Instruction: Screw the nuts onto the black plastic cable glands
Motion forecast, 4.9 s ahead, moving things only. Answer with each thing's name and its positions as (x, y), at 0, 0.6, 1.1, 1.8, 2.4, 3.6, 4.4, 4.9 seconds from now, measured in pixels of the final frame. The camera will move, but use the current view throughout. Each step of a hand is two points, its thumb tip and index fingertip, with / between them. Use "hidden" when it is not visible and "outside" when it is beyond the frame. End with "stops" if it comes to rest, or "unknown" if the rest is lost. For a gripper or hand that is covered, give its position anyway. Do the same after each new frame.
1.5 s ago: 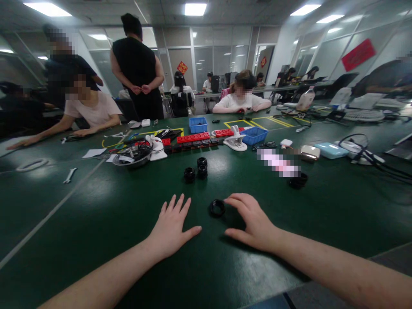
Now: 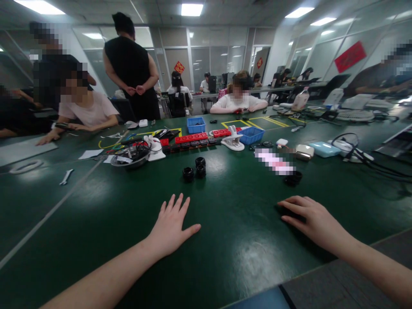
black plastic ring nut: (285, 211) (315, 197) (318, 156) (307, 163) (299, 169) (295, 172) (294, 173) (298, 173)
right hand: (282, 216)/(276, 206) (308, 200)/(308, 194) (313, 153)/(312, 150) unknown

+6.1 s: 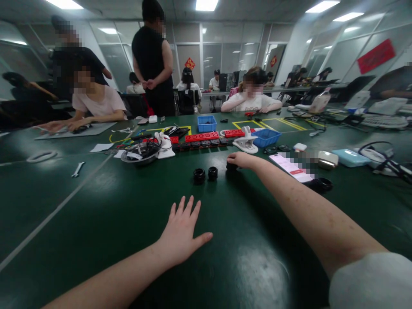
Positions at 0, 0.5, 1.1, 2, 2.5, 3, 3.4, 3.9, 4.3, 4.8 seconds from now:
black plastic cable gland with nut: (232, 166) (242, 192) (232, 209) (221, 242) (218, 246) (215, 248) (212, 248) (212, 246) (219, 246) (211, 247)
right hand: (226, 162)/(227, 161) (236, 187)/(232, 183) (225, 211)/(219, 201) (216, 249)/(208, 233) (217, 249)/(210, 237) (214, 260)/(205, 236) (222, 258)/(207, 251) (219, 265)/(214, 266) (225, 267)/(214, 230) (219, 258)/(210, 255)

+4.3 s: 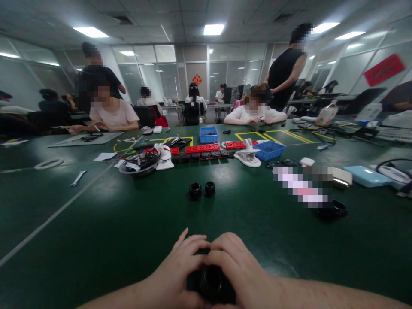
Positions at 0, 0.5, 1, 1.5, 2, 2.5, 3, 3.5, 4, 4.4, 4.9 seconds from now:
black plastic cable gland with nut: (210, 280) (201, 279) (202, 280) (208, 281) (199, 279) (202, 279) (211, 281) (203, 279) (210, 283) (209, 283) (202, 280)
left hand: (206, 308)/(221, 259) outside/(221, 265) (208, 299)/(218, 261) outside/(221, 261) outside/(222, 265) (209, 302)/(220, 261) (205, 304)/(221, 262) (208, 303)/(220, 265) outside/(221, 257) (208, 307)/(221, 264) (210, 306)/(220, 266)
right hand: outside/(200, 263) (204, 304)/(195, 296) outside outside/(198, 264) outside/(199, 303) outside outside/(198, 270) outside outside/(200, 272) (209, 301)/(200, 281) (220, 308)/outside

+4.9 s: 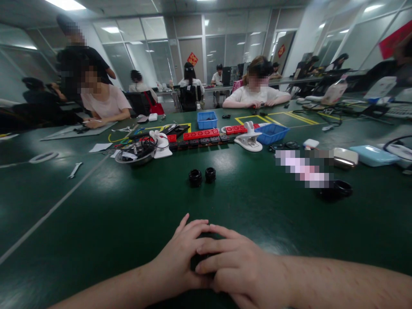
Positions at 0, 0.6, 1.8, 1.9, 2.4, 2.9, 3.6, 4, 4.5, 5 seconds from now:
black plastic cable gland with nut: (205, 262) (215, 261) (211, 264) (215, 261) (214, 260) (207, 263) (209, 258) (214, 263) (204, 262) (205, 261)
left hand: (214, 284)/(222, 248) (213, 286)/(223, 242) (213, 288)/(223, 240) (213, 289)/(223, 242) (206, 282)/(220, 247) (217, 291)/(222, 249) (212, 283)/(223, 240) (209, 284)/(224, 243) (217, 292)/(224, 248) (213, 284)/(223, 243)
right hand: (224, 289)/(214, 294) (221, 306)/(207, 250) (220, 300)/(206, 267) (216, 300)/(207, 252) (203, 290)/(208, 251) (221, 286)/(200, 279) (218, 307)/(201, 283) (206, 303)/(202, 248) (219, 292)/(203, 286) outside/(216, 303)

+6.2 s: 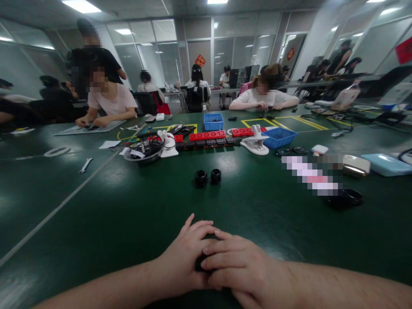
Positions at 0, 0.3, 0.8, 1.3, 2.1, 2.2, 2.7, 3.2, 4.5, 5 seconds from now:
black plastic cable gland with nut: (207, 262) (207, 263) (216, 263) (209, 264) (212, 262) (212, 263) (219, 265) (209, 264) (216, 268) (209, 264)
left hand: (219, 289)/(227, 249) (215, 284)/(226, 250) (218, 292)/(227, 244) (221, 291)/(225, 251) (215, 278)/(227, 246) (216, 282)/(228, 243) (211, 282)/(226, 251) (218, 288)/(225, 257) (214, 283)/(229, 248) (218, 284)/(227, 250)
right hand: (230, 286)/(208, 289) (226, 283)/(217, 301) outside/(206, 248) (230, 287)/(211, 286) outside/(214, 300) (231, 305)/(210, 280) (216, 286)/(210, 261) (232, 294)/(222, 303) (225, 286)/(207, 264) (233, 296)/(218, 302)

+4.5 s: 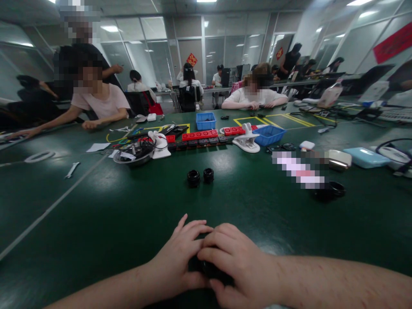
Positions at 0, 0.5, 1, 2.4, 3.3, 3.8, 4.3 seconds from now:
black plastic cable gland with nut: (209, 266) (201, 263) (203, 262) (201, 261) (206, 265) (200, 261) (203, 260)
right hand: (216, 284)/(199, 263) (223, 293)/(210, 299) (224, 298)/(210, 296) (221, 287)/(216, 298) (214, 284)/(199, 270) (217, 289)/(217, 300) (222, 287)/(204, 277)

